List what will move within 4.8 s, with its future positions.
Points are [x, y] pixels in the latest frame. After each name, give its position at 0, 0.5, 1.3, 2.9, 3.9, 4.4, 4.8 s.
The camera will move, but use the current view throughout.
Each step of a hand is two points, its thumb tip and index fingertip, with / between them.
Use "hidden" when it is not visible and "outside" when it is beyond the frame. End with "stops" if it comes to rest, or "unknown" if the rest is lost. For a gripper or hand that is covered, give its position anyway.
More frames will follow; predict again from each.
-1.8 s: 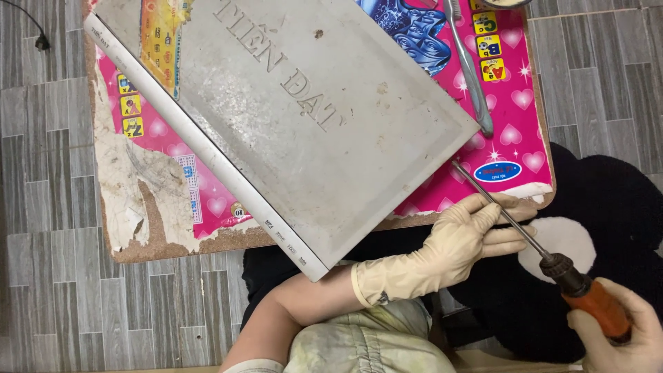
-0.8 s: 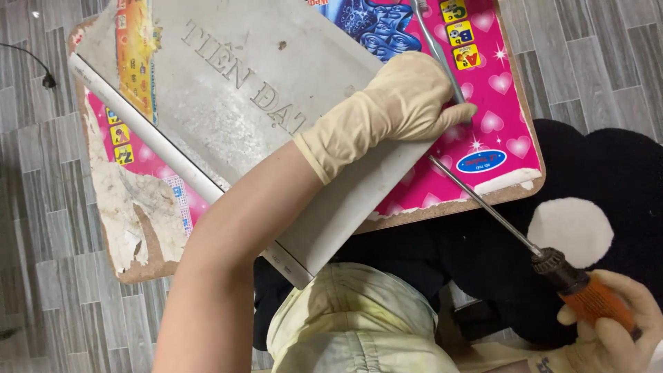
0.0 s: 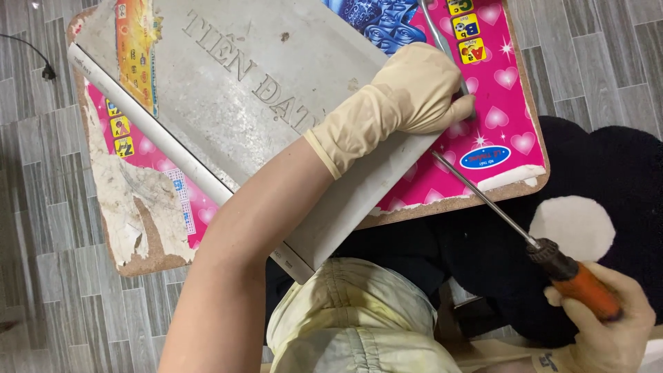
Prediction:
orange-handled screwdriver: [542, 250] [548, 256] [563, 245] [565, 250] [554, 255] [555, 250] [556, 248]
left hand: [470, 97]/[426, 99] [471, 95]/[428, 100] [471, 92]/[430, 98] [473, 88]/[431, 96] [474, 86]/[430, 100] [471, 88]/[431, 98] [473, 108]/[446, 98]
right hand: [565, 297]/[586, 261] [590, 299]/[606, 272] [597, 288]/[608, 272] [595, 309]/[620, 275] [573, 313]/[603, 278] [601, 293]/[595, 267] [582, 293]/[605, 267]

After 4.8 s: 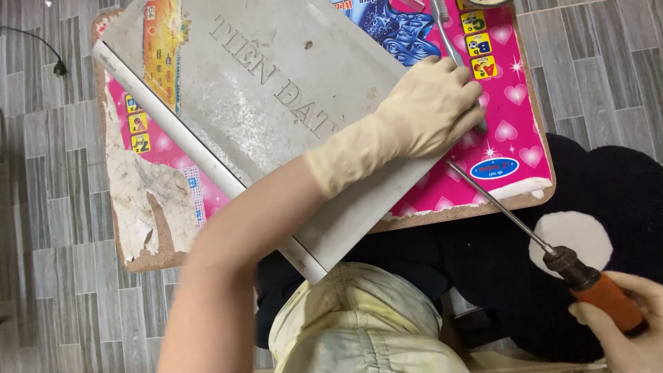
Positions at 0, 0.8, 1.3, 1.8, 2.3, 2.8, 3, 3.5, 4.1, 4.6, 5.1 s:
orange-handled screwdriver: [557, 257] [558, 253] [548, 255] [545, 262] [553, 256] [556, 252] [547, 258] [541, 260] [536, 261] [540, 255] [543, 249]
left hand: [485, 119]/[458, 108] [365, 219]/[401, 185] [368, 220]/[401, 187] [367, 220]/[401, 187] [364, 221]/[401, 186] [364, 221]/[399, 187] [364, 221]/[400, 187] [364, 222]/[398, 187] [364, 222]/[396, 187] [360, 280]/[356, 215] [207, 149]/[174, 116]
right hand: [583, 301]/[605, 277] [566, 294]/[608, 273] [561, 298]/[592, 276] [573, 299]/[573, 280] [581, 289]/[583, 270] [596, 277]/[590, 264] [551, 301]/[592, 269] [537, 300]/[579, 267] [533, 298]/[560, 270] unknown

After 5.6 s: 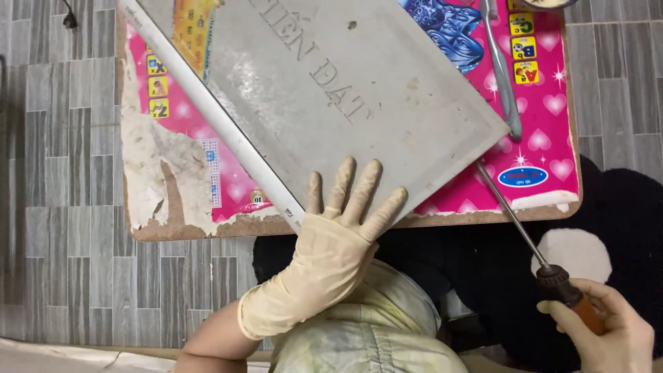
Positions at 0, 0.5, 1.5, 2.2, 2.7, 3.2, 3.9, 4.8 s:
orange-handled screwdriver: [550, 275] [573, 280] [575, 280] [578, 282] [580, 279] [565, 271] [576, 263] [563, 265]
left hand: [367, 240]/[402, 192] [458, 311]/[480, 280] [537, 224]/[548, 230] [533, 216]/[545, 220] [529, 205]/[546, 212] [514, 201]/[522, 199] [510, 103]/[467, 101] [506, 99]/[471, 92]
right hand: [545, 304]/[563, 284] [584, 315]/[603, 291] [626, 334]/[640, 294] [606, 309]/[582, 338] [657, 315]/[619, 306] [580, 331]/[617, 295] [601, 314]/[624, 282] [592, 304]/[596, 276]

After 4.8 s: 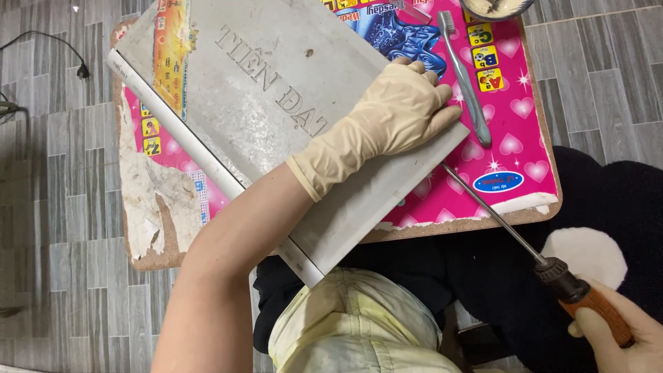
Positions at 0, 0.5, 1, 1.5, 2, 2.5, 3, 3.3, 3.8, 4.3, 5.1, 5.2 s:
orange-handled screwdriver: [548, 267] [552, 272] [551, 272] [554, 273] [549, 275] [544, 270] [538, 265] [541, 270] [538, 268] [530, 272] [549, 269] [553, 273]
right hand: [580, 306]/[582, 277] [581, 318]/[597, 286] [569, 319]/[602, 280] [564, 326]/[601, 286] [549, 333]/[587, 285] [587, 295]/[560, 280] [562, 292]/[553, 271] [570, 290]/[551, 278] [537, 305]/[554, 274] [538, 325]/[532, 295] [579, 317]/[591, 280] [568, 338]/[604, 288]

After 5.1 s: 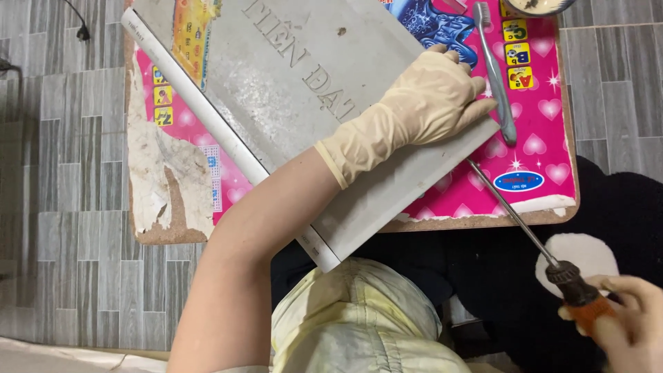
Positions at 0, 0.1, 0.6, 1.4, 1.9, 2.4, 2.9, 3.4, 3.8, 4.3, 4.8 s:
orange-handled screwdriver: [560, 270] [564, 274] [566, 271] [568, 269] [563, 270] [567, 266] [568, 266] [562, 269] [543, 275] [544, 278] [561, 268]
left hand: [497, 101]/[462, 104] [498, 101]/[463, 103] [496, 103]/[463, 99] [495, 101]/[462, 98] [495, 101]/[461, 99] [497, 104]/[466, 98] [482, 312]/[502, 288] [517, 209]/[533, 212] [511, 211]/[520, 210] [494, 198]/[510, 197] [508, 199]/[521, 198]
right hand: [587, 318]/[603, 284] [574, 338]/[616, 292] [576, 326]/[620, 286] [630, 318]/[611, 297] [608, 315]/[595, 288] [629, 306]/[596, 301] [598, 313]/[619, 287] [576, 333]/[615, 291] [578, 314]/[554, 300] [563, 344]/[570, 290] [610, 315]/[592, 292]

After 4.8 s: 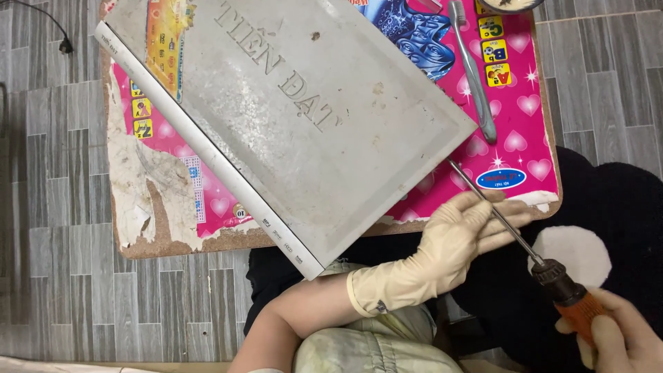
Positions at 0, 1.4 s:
left hand: [491, 201]/[504, 200] [564, 299]/[570, 267]
right hand: [597, 316]/[579, 292] [570, 340]/[590, 300]

